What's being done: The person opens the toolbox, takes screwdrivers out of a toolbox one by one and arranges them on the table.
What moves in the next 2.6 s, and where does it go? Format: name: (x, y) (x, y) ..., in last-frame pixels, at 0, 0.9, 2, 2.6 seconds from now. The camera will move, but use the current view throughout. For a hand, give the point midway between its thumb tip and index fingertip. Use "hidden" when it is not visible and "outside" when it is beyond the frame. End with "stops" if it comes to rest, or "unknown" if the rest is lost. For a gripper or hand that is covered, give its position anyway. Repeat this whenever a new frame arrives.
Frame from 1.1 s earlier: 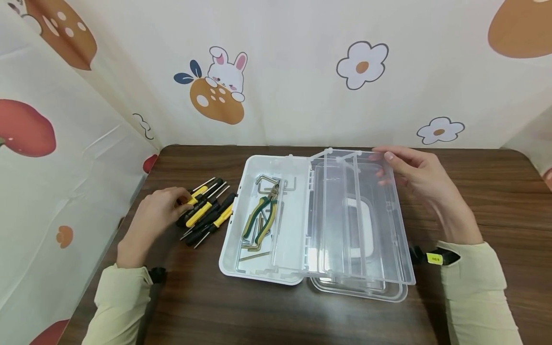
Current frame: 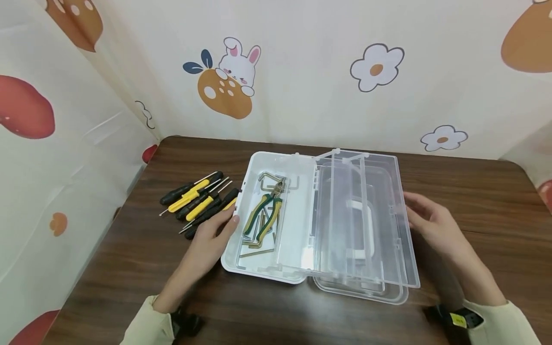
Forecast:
clear plastic toolbox with white handle: (312, 222) (313, 219) (301, 216) (303, 220)
left hand: (238, 211) (239, 211) (258, 225) (259, 228)
right hand: (401, 201) (407, 196) (266, 199) (267, 203)

